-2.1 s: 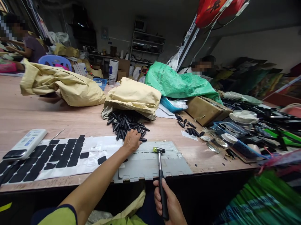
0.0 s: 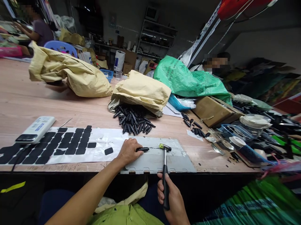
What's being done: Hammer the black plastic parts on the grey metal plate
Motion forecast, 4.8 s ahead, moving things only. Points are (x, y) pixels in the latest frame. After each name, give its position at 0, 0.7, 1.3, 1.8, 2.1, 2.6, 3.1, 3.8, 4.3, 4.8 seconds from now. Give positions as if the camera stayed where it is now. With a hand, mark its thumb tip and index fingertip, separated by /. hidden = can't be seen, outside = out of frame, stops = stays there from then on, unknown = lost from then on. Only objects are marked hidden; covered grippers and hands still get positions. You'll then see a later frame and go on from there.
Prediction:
mallet with black grip and yellow tip: (165, 172) (165, 170) (164, 170) (165, 171) (165, 171) (165, 171) (160, 172) (159, 172) (162, 170) (166, 169)
black plastic part: (142, 149) (148, 170) hidden hidden hidden hidden hidden hidden hidden hidden
black plastic part: hidden hidden hidden hidden (121, 129) (144, 147) (143, 147) (143, 148) (143, 148) (145, 145)
left hand: (143, 151)/(143, 148) (145, 173)/(147, 170) (122, 196)/(124, 195) (127, 131)/(124, 130) (121, 131)/(120, 131) (142, 149)/(142, 147) (142, 149)/(142, 146) (143, 150)/(144, 148) (142, 150)/(144, 147) (143, 146)/(143, 145)
right hand: (164, 173)/(158, 175) (165, 172)/(158, 175) (164, 172)/(157, 175) (165, 172)/(157, 176) (165, 172)/(157, 176) (164, 172)/(157, 176) (157, 183)/(155, 181) (156, 183)/(154, 178) unknown

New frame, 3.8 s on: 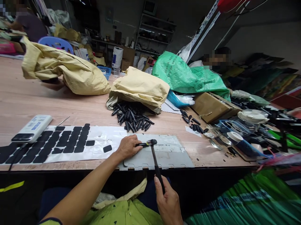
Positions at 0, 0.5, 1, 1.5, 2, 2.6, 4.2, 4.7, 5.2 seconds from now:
mallet with black grip and yellow tip: (157, 167) (161, 166) (164, 165) (164, 165) (165, 165) (164, 165) (165, 163) (164, 162) (164, 160)
black plastic part: (142, 145) (142, 145) (143, 142) (135, 187) hidden hidden hidden hidden hidden
left hand: (141, 147)/(142, 145) (140, 147)/(142, 144) (142, 143)/(141, 142) (130, 190)/(134, 185) (117, 194)/(123, 189) (134, 168)/(137, 165) (142, 150)/(141, 147) stops

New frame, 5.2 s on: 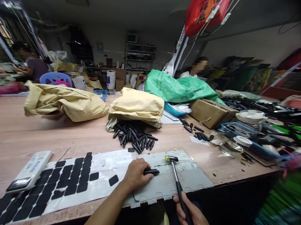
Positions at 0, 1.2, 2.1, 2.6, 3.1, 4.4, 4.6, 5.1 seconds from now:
mallet with black grip and yellow tip: (179, 186) (180, 190) (177, 201) (175, 202) (168, 203) (183, 196) stops
left hand: (151, 176)/(151, 172) (151, 177)/(152, 172) (150, 175)/(151, 172) (150, 174)/(151, 172) (150, 174)/(152, 172) outside/(139, 220) outside (143, 154)/(145, 152)
right hand: (180, 192)/(174, 200) (182, 192)/(174, 199) (178, 218)/(173, 212) (177, 221)/(174, 209) (172, 222)/(169, 211) (187, 205)/(175, 199) (193, 205)/(177, 198) (192, 205)/(176, 199)

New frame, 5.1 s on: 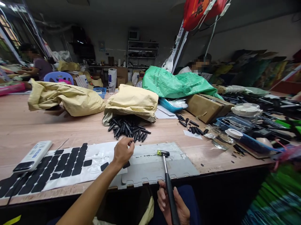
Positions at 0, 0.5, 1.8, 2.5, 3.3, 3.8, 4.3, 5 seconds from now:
mallet with black grip and yellow tip: (168, 179) (168, 179) (159, 185) (157, 186) (171, 157) stops
left hand: (132, 143)/(135, 141) (127, 138)/(127, 144) (142, 162)/(142, 160) (142, 162)/(143, 160) (143, 164)/(143, 162) (121, 217)/(125, 203) (140, 149)/(140, 150) (135, 150)/(135, 149)
right hand: (174, 187)/(160, 182) (172, 186)/(160, 183) (160, 199)/(161, 181) (158, 199)/(156, 179) (171, 160)/(168, 154) (169, 156)/(167, 153) stops

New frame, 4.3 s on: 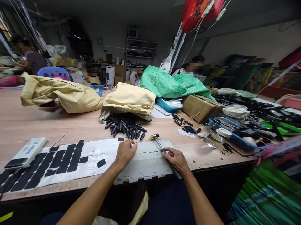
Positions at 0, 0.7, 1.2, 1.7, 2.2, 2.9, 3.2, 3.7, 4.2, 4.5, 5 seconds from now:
mallet with black grip and yellow tip: (165, 153) (165, 153) (165, 160) (156, 172) (148, 174) (166, 153) stops
black plastic part: hidden (131, 146) (138, 155) (138, 155) (136, 156) (146, 167) (130, 204) hidden hidden hidden hidden
black plastic part: hidden hidden hidden hidden hidden hidden hidden hidden hidden (128, 134) (138, 151)
left hand: (136, 146)/(137, 147) (132, 148)/(131, 146) (138, 157)/(138, 154) (138, 157)/(139, 155) (138, 157)/(139, 156) (145, 172)/(145, 167) (128, 211)/(130, 204) (141, 170)/(145, 167) (122, 126)/(120, 126) (132, 135)/(132, 134) (138, 154)/(139, 151)
right hand: (163, 152)/(162, 150) (163, 152)/(162, 150) (163, 160)/(164, 161) (154, 174)/(153, 164) (147, 176)/(145, 170) (164, 148)/(164, 146) (163, 148)/(164, 146) (163, 149)/(164, 146) (164, 148)/(164, 146) (164, 148)/(163, 146) (165, 149)/(162, 138)

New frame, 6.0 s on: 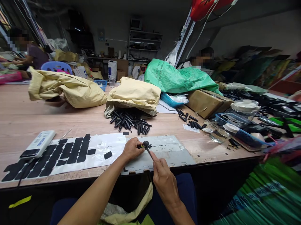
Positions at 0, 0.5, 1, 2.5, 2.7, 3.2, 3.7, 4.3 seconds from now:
mallet with black grip and yellow tip: (155, 162) (174, 145) (172, 146) (172, 145) (172, 145) (173, 145) (172, 146) (159, 153)
black plastic part: (142, 146) (144, 147) (142, 200) hidden hidden hidden hidden hidden
left hand: (143, 149)/(145, 148) (144, 149)/(144, 147) (138, 202)/(140, 196) (142, 147)/(142, 145) (143, 146)/(143, 144) (142, 146)/(142, 144) (141, 145)/(142, 143) (141, 144)/(141, 142)
right hand: (157, 164)/(152, 151) (170, 141)/(169, 136) (168, 140)/(167, 136) (168, 141)/(167, 136) (168, 140)/(167, 136) (168, 140)/(168, 136) (168, 140)/(167, 136) (158, 151)/(154, 142)

